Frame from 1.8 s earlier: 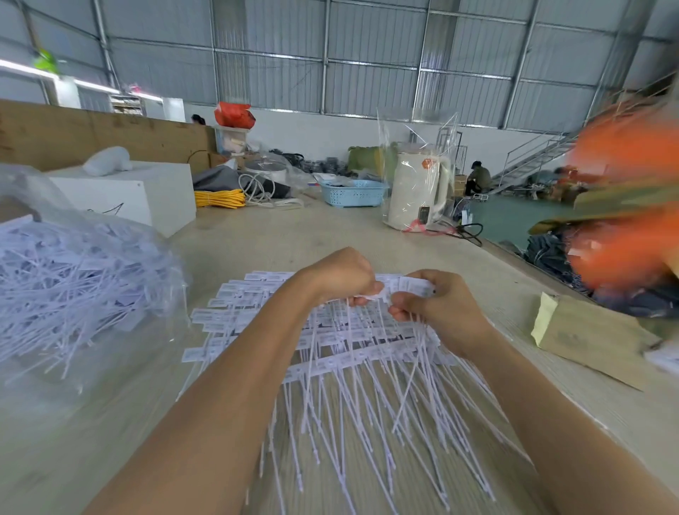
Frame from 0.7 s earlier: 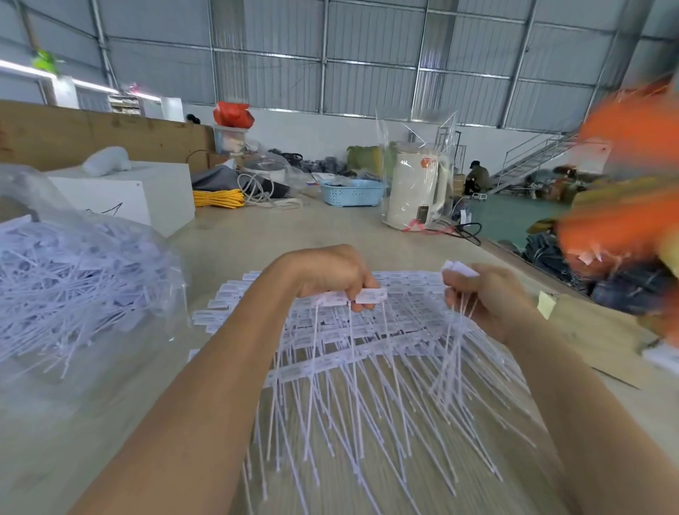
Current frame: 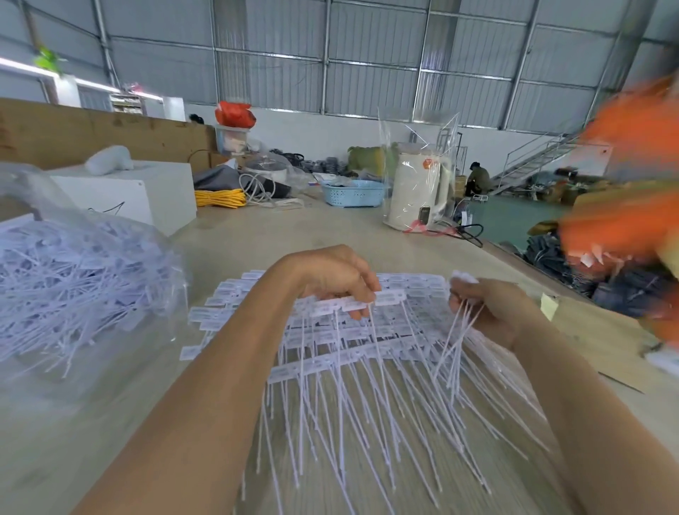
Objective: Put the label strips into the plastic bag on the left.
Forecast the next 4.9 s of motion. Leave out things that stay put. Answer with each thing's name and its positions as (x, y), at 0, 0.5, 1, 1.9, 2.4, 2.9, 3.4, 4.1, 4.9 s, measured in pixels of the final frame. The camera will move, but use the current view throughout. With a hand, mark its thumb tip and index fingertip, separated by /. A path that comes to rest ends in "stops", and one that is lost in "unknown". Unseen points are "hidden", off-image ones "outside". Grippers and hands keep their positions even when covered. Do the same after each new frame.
bunch of white label strips: (464, 295) (415, 299) (417, 295) (416, 288) (444, 284) (411, 300) (414, 294) (410, 294) (493, 267)
white label strip with strings: (352, 303) (355, 305) (352, 305) (351, 299) (342, 283) (347, 308) (349, 300) (345, 296) (317, 276)
left hand: (373, 301)/(378, 297) (384, 301)/(388, 304) (384, 300)/(365, 309) (378, 291)/(368, 297) (378, 278)/(363, 289) (374, 311)/(378, 314) (384, 300)/(368, 312) (377, 299)/(364, 305) (354, 271)/(340, 283)
right hand: (448, 285)/(450, 288) (392, 303)/(392, 300) (394, 302)/(401, 295) (393, 292)/(398, 281) (426, 279)/(430, 269) (393, 302)/(386, 296) (393, 301)/(398, 300) (387, 301)/(397, 297) (478, 254)/(480, 252)

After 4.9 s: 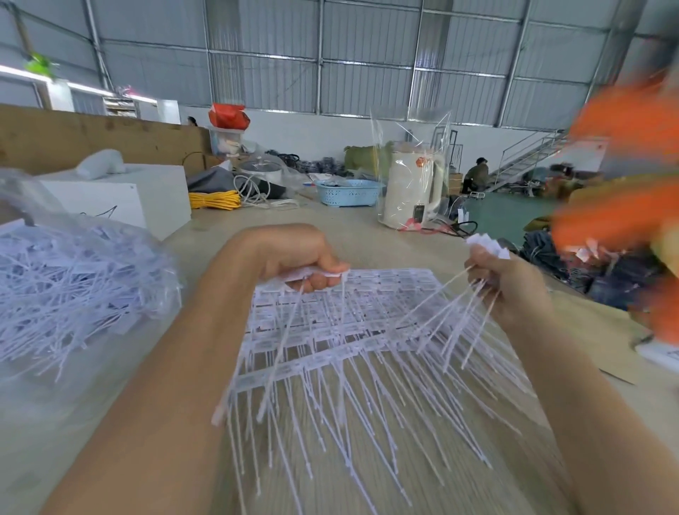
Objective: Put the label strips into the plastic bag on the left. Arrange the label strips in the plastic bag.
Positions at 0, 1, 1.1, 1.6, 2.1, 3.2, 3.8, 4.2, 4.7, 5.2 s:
bunch of white label strips: (483, 263) (443, 282) (440, 278) (428, 277) (409, 272) (378, 300) (126, 275) hidden hidden hidden
white label strip with strings: (308, 275) (320, 305) (320, 308) hidden hidden hidden hidden hidden hidden hidden
clear plastic bag of labels: (75, 282) (75, 282) (75, 282) (75, 282) (75, 282) (75, 282) (75, 282) (86, 287) (94, 286) (94, 282)
left hand: (345, 270)/(330, 282) (352, 292)/(335, 308) (351, 294)/(329, 293) (434, 328)/(426, 319) (408, 297)/(410, 301) (363, 294)/(363, 291) (84, 296)/(87, 306) outside (44, 274)/(53, 283) (77, 296)/(80, 271)
right hand: (468, 250)/(470, 248) (425, 272)/(425, 266) (426, 267)/(422, 262) (413, 258)/(412, 258) (448, 225)/(406, 235) (382, 274)/(381, 287) (145, 255)/(152, 245) (168, 281)/(174, 255) (187, 288)/(183, 239) (204, 299)/(182, 260)

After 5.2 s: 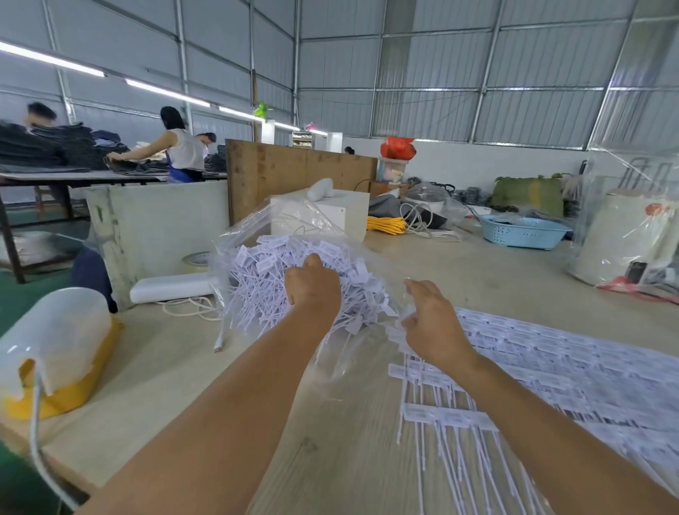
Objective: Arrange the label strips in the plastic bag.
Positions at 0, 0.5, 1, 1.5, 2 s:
left hand: (316, 296)/(317, 276) (356, 319)/(311, 301) (362, 312)/(338, 262) (346, 325)/(342, 271) (372, 324)/(357, 277)
right hand: (414, 324)/(398, 284) (402, 313)/(400, 256) (354, 321)/(368, 309) (369, 366)/(375, 381) (428, 370)/(413, 355)

